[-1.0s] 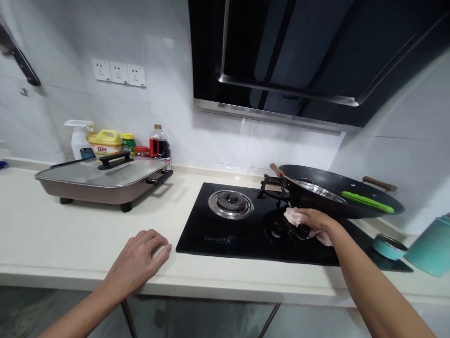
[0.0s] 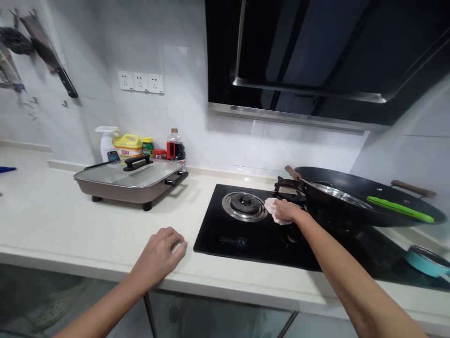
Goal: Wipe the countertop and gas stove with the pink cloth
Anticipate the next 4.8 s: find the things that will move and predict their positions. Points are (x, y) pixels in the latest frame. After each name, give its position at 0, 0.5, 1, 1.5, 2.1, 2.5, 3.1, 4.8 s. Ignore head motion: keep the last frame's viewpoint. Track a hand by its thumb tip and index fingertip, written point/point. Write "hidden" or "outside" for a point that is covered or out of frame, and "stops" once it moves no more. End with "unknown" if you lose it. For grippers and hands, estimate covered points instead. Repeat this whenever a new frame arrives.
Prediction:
pink cloth: (276, 210) (254, 234) (222, 251) (286, 251) (270, 236) (224, 229) (229, 263) (177, 265)
left hand: (184, 242)/(183, 248) (184, 243)/(184, 247) (183, 241)/(184, 245) (183, 241)/(184, 245) (185, 244)/(186, 246) (183, 236)/(183, 239) (174, 229)/(175, 241) (162, 227)/(166, 223)
right hand: (273, 216)/(271, 207) (247, 241)/(250, 227) (229, 252)/(228, 237) (289, 237)/(282, 221) (262, 236)/(260, 231) (209, 232)/(210, 228) (230, 269)/(227, 265) (181, 222)/(178, 221)

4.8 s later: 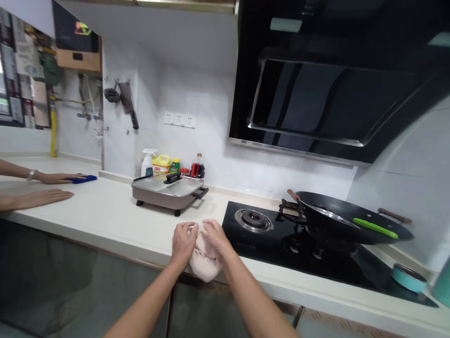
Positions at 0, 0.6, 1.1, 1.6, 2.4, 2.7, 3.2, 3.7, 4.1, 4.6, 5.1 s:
pink cloth: (204, 257) (205, 247) (219, 220) (226, 204) (224, 229) (224, 242) (216, 235) (209, 218) (183, 235) (145, 239) (211, 251)
left hand: (195, 226)/(195, 225) (212, 253)/(211, 235) unknown
right hand: (210, 223)/(206, 224) (272, 267)/(271, 254) (275, 282)/(271, 259) (277, 277)/(273, 259) (276, 270)/(273, 257) stops

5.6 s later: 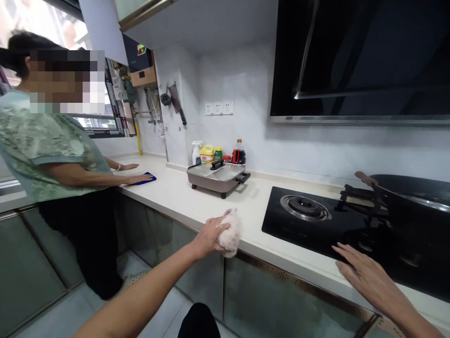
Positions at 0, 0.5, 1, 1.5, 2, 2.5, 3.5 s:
pink cloth: (229, 233) (189, 215) (254, 245) (315, 266) (296, 252) (284, 246) (446, 310)
left hand: (227, 251)/(230, 226) (183, 230)/(191, 211) (254, 257)/(256, 242) (316, 273)/(329, 267) (271, 232)/(272, 219) (259, 216)/(255, 218) (262, 216)/(257, 221)
right hand: (337, 265)/(331, 249) (335, 264)/(330, 248) (335, 259)/(328, 245) (344, 254)/(332, 244) (295, 264)/(296, 249) (278, 252)/(271, 240) (443, 332)/(412, 291)

